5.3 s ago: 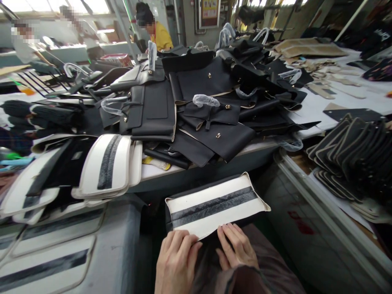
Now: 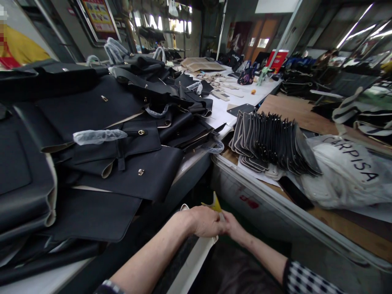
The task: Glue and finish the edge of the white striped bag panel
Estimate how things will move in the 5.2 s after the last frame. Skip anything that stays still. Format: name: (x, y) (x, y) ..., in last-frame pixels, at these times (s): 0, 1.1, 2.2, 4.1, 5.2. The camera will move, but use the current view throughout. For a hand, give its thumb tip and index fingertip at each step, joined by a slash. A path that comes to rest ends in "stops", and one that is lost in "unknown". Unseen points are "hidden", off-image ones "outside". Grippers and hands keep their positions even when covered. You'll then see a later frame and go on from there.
black bag with white striped panel: (187, 261) (185, 250) (180, 254) (180, 258) (184, 238)
yellow notched scraper tool: hidden (228, 251) (210, 252) hidden hidden
left hand: (230, 230)/(219, 227) (209, 241)/(220, 217) (205, 236)/(216, 230) (207, 230)/(205, 204) (179, 214)/(185, 219)

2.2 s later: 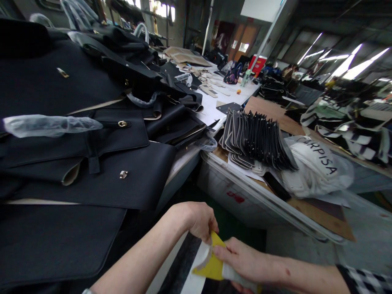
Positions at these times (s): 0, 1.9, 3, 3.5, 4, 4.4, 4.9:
black bag with white striped panel: (182, 271) (182, 277) (185, 251) (176, 250) (164, 290) (180, 277) (187, 257)
yellow notched scraper tool: (218, 263) hidden hidden hidden (194, 198) (186, 203) (188, 203)
left hand: (210, 245)/(219, 234) (212, 238)/(205, 207) (178, 223)/(183, 227) (183, 232)/(180, 226) (185, 228)/(170, 211) (182, 224)/(179, 219) (180, 221)/(179, 232)

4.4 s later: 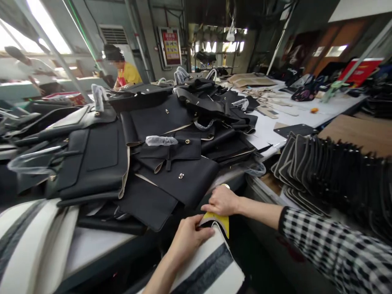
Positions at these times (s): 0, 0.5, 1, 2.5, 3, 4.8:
black bag with white striped panel: (202, 275) (211, 263) (212, 260) (198, 282) (197, 278) hidden
yellow notched scraper tool: (219, 217) (221, 218) (223, 220) (232, 251) (233, 220) (137, 287)
left hand: (212, 232)/(211, 228) (211, 229)/(209, 238) (211, 227)/(207, 239) (218, 232)/(217, 234) (217, 230)/(219, 225) unknown
right hand: (202, 208)/(214, 207) (202, 209)/(214, 211) (202, 209)/(215, 212) (219, 223)/(229, 242) (224, 229)/(222, 221) (112, 281)/(133, 271)

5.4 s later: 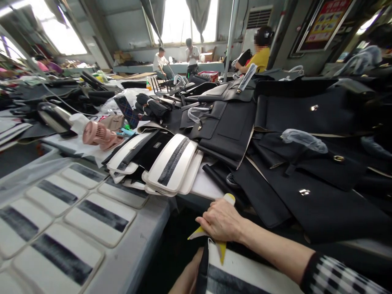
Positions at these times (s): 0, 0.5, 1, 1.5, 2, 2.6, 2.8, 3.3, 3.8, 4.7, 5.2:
black bag with white striped panel: hidden (244, 282) (245, 284) (245, 284) (245, 285) outside outside outside (250, 291) (249, 281) (244, 273)
yellow notched scraper tool: (217, 233) (215, 232) (217, 232) (218, 234) (222, 238) (229, 253) (231, 257) (238, 233) (216, 224) (216, 231) (215, 227)
right hand: (197, 218)/(211, 225) (193, 224)/(207, 228) (194, 227)/(207, 228) (195, 229)/(209, 231) (198, 234)/(214, 236) (204, 239)/(217, 246) (209, 243)/(216, 247) (225, 214)/(219, 226) (211, 244)/(203, 229) (218, 246)/(206, 239) (215, 244)/(204, 236)

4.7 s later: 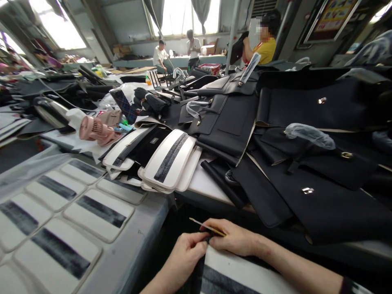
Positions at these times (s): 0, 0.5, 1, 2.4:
black bag with white striped panel: (245, 282) (240, 273) (238, 272) (245, 288)
yellow notched scraper tool: (213, 229) (212, 225) (211, 222) (217, 230)
left hand: (210, 244)/(220, 239) (208, 239)/(213, 231) (207, 239)/(214, 228) (211, 235)/(217, 236)

